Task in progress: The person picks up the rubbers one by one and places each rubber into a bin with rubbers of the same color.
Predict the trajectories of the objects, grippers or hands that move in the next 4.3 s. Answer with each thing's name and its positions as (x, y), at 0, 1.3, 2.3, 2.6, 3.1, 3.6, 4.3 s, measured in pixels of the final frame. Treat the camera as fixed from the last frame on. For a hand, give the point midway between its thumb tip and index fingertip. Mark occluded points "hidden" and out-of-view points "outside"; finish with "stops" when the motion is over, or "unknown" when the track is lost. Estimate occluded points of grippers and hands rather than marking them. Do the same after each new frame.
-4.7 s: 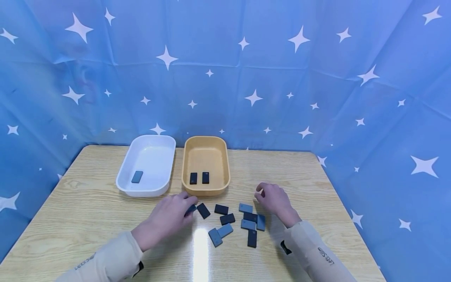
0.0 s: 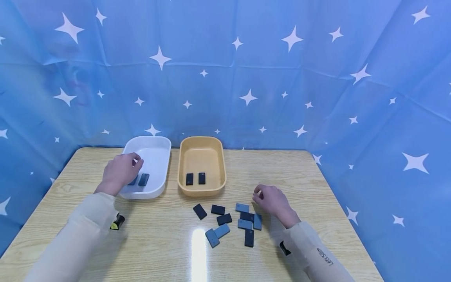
left hand: (145, 161) (180, 203) (186, 213) stops
right hand: (259, 196) (258, 198) (235, 208) (225, 210) (218, 211) stops

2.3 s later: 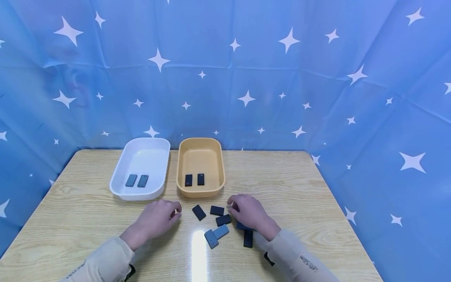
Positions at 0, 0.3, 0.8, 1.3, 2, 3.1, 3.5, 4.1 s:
black rubber: (217, 211) (217, 211) (214, 211) (212, 211) (211, 209) (213, 199) (212, 190) (210, 173)
right hand: (233, 208) (224, 210) (217, 211) (216, 213) (216, 210) (215, 199) (213, 189) (212, 173)

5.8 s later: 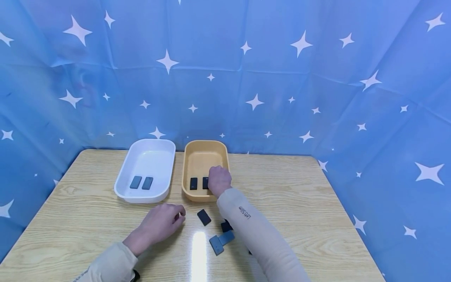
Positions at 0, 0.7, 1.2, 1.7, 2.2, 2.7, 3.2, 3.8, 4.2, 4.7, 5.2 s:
left hand: (189, 217) (190, 218) (193, 220) (196, 221) (204, 224) (218, 244) (222, 252) (223, 252) (222, 251) (223, 249) (221, 247)
right hand: (219, 179) (226, 175) (237, 176) (250, 179) (257, 190) (263, 193) (261, 193) (261, 196) stops

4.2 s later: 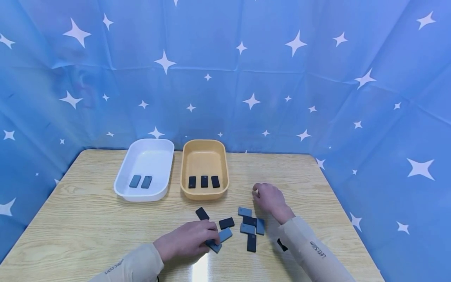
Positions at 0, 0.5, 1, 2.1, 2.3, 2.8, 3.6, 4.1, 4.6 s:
blue-grey rubber: (214, 245) (213, 244) (210, 241) (194, 220) (188, 213) (171, 191) (154, 171) (157, 175) (159, 178)
left hand: (220, 248) (220, 245) (219, 244) (204, 223) (199, 215) (182, 191) (163, 171) (165, 177) (166, 179)

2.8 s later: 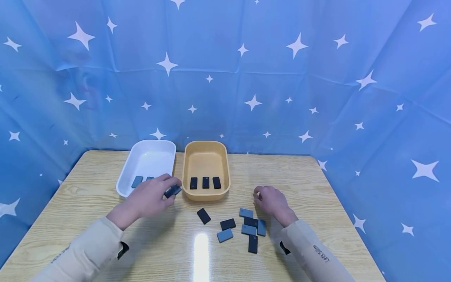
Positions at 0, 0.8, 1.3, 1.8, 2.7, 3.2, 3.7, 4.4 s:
blue-grey rubber: (173, 191) (156, 172) (159, 176) (161, 179) (163, 180) stops
left hand: (183, 191) (165, 172) (167, 177) (168, 180) (170, 181) (167, 173) (160, 169) (178, 187)

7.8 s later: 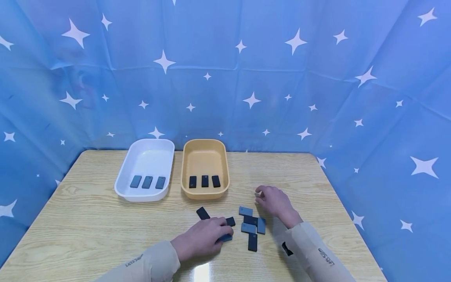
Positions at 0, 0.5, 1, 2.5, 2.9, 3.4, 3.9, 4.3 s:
blue-grey rubber: (225, 237) (225, 239) (225, 238) (199, 205) (182, 189) (160, 172) (144, 164) (142, 160)
left hand: (234, 240) (235, 240) (236, 239) (211, 207) (193, 191) (170, 173) (154, 165) (151, 160)

